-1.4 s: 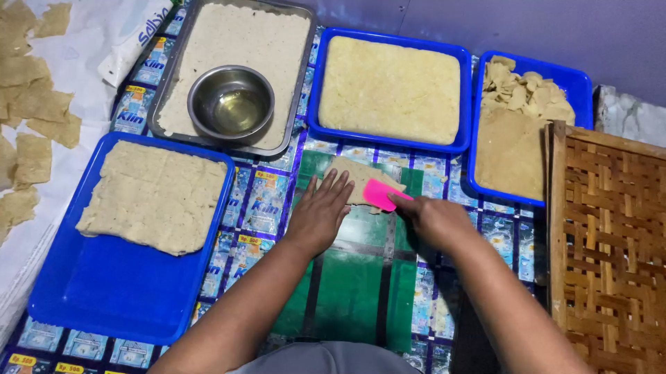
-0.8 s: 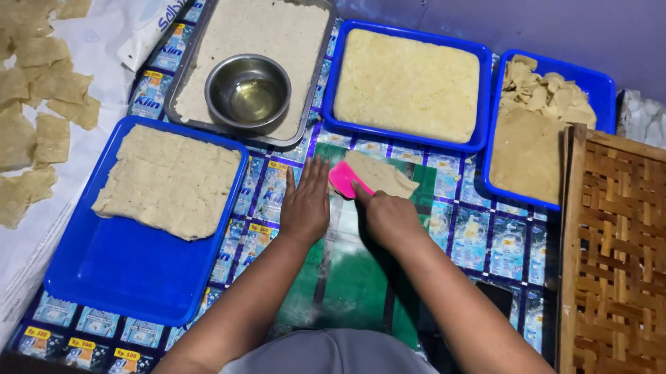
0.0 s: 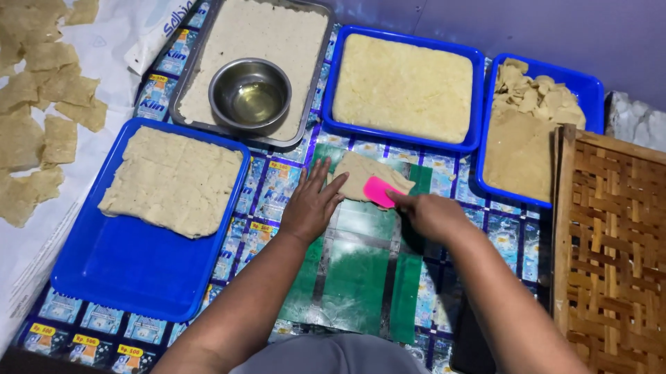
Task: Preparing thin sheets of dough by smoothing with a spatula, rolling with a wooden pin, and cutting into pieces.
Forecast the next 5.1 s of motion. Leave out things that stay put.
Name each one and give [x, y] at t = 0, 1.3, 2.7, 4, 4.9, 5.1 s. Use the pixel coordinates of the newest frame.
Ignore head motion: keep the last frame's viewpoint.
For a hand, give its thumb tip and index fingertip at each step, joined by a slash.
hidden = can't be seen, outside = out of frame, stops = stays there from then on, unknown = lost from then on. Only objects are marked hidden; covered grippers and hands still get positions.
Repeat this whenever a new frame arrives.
pink spatula: [383, 193] [364, 182] [354, 189] [400, 203] [394, 209] [392, 196]
left hand: [345, 197]/[350, 174] [319, 188]/[332, 158] [328, 194]/[349, 183] [382, 211]/[392, 199] [346, 202]/[331, 168] [346, 200]/[331, 166]
right hand: [410, 213]/[391, 201] [380, 206]/[382, 209] [372, 216]/[360, 196] [428, 230]/[411, 212] [414, 234]/[399, 217] [407, 221]/[393, 204]

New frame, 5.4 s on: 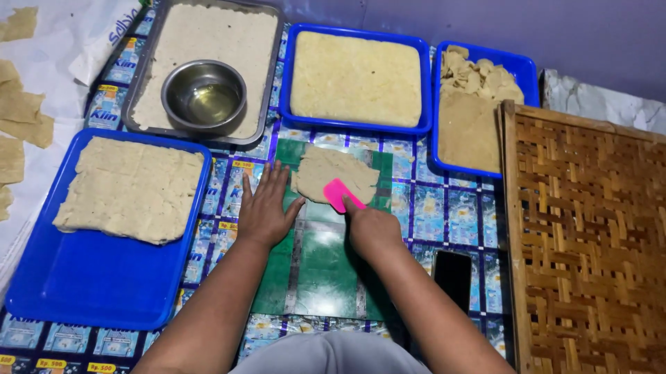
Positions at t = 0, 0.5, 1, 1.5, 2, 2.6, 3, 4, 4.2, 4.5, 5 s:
pink spatula: [343, 197] [310, 193] [333, 205] [323, 177] [313, 191] [358, 198] [345, 194] [350, 193] [358, 199] [366, 180] [354, 184]
left hand: [305, 197]/[288, 167] [290, 193]/[285, 167] [294, 197]/[292, 175] [297, 200]/[302, 178] [275, 195]/[272, 175] [274, 189]/[271, 169] stops
right hand: [359, 223]/[346, 206] [327, 215]/[315, 200] [354, 230]/[338, 211] [345, 189]/[333, 184] [337, 204]/[333, 199] [373, 228]/[359, 201] [363, 222]/[349, 204] [373, 219]/[357, 197] [370, 232]/[359, 205] [378, 209]/[367, 185] [367, 211]/[355, 185]

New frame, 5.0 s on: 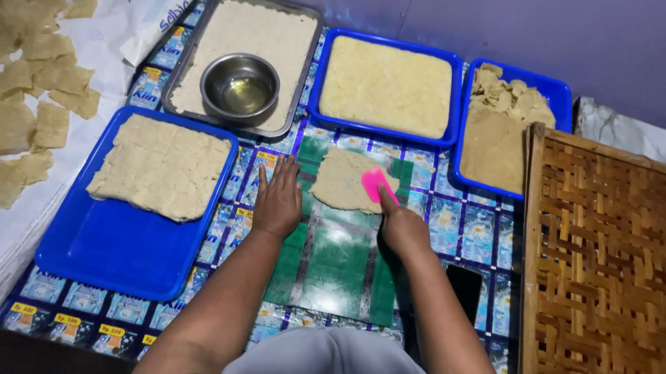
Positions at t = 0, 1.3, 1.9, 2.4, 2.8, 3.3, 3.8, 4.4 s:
pink spatula: [379, 187] [447, 242] [450, 237] [380, 199] [368, 196] [382, 184] [384, 199] [351, 201]
right hand: [389, 215]/[379, 188] [449, 262]/[464, 239] [458, 261]/[471, 238] [392, 231]/[382, 203] [383, 226]/[370, 201] [392, 217]/[383, 191] [398, 231]/[388, 209] [376, 214]/[364, 210]

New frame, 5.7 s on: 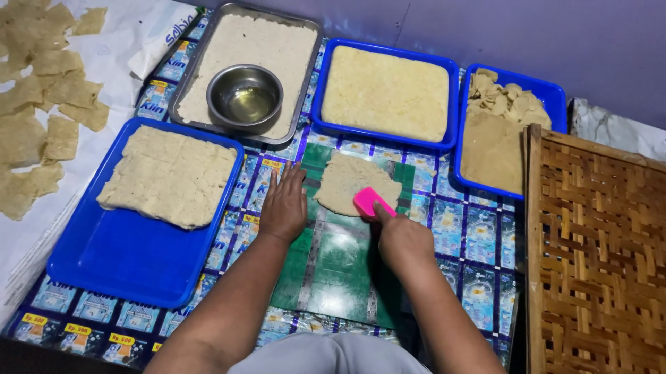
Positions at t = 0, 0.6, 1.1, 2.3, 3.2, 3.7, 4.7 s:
pink spatula: [373, 205] [369, 204] [366, 197] [344, 203] [372, 203] [392, 207] [356, 209]
right hand: [393, 233]/[377, 211] [383, 228]/[376, 221] [382, 224]/[369, 208] [370, 224]/[356, 211] [394, 230]/[375, 205] [410, 242]/[395, 213] [374, 236]/[364, 228]

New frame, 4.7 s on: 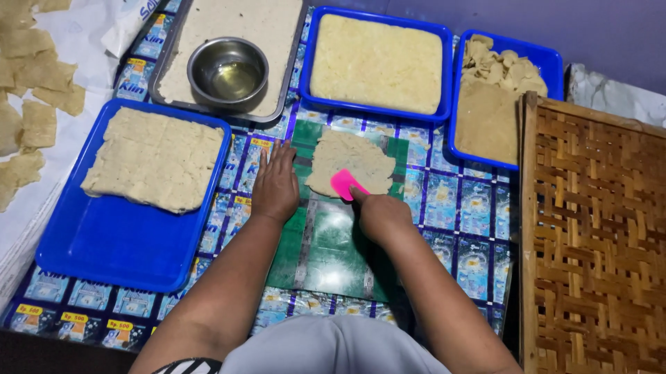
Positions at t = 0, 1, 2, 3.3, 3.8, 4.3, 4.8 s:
pink spatula: [349, 186] [364, 182] [452, 217] [417, 192] [434, 220] stops
left hand: [291, 170]/[296, 151] [290, 172]/[297, 152] [291, 169]/[296, 149] [310, 168]/[308, 146] [426, 258]/[438, 227] [447, 299]/[463, 247] [363, 221]/[365, 200]
right hand: [367, 213]/[357, 205] [376, 212]/[366, 187] [463, 241]/[467, 222] [430, 229]/[420, 194] unknown

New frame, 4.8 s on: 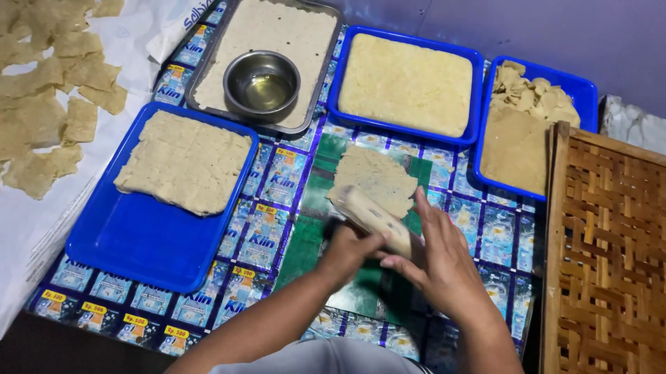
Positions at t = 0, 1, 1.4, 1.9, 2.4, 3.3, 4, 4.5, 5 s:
wooden rolling pin: [377, 221] [372, 180] [372, 190] [369, 196] [369, 196] [372, 198] [378, 189] [377, 200] [367, 215]
left hand: [386, 236]/[389, 215] [336, 157]/[331, 129] [341, 160]/[341, 128] [339, 165]/[335, 137] [337, 173]/[338, 143] [340, 165]/[336, 139] [342, 145]/[341, 115] [339, 162]/[340, 133] [340, 182]/[339, 153]
right hand: [389, 261]/[416, 194] [409, 175]/[423, 157] [409, 176]/[420, 158] [407, 183]/[420, 158] [401, 191]/[413, 169] [411, 180]/[429, 160] [418, 162]/[431, 136] [415, 168]/[429, 154] [404, 195]/[414, 177]

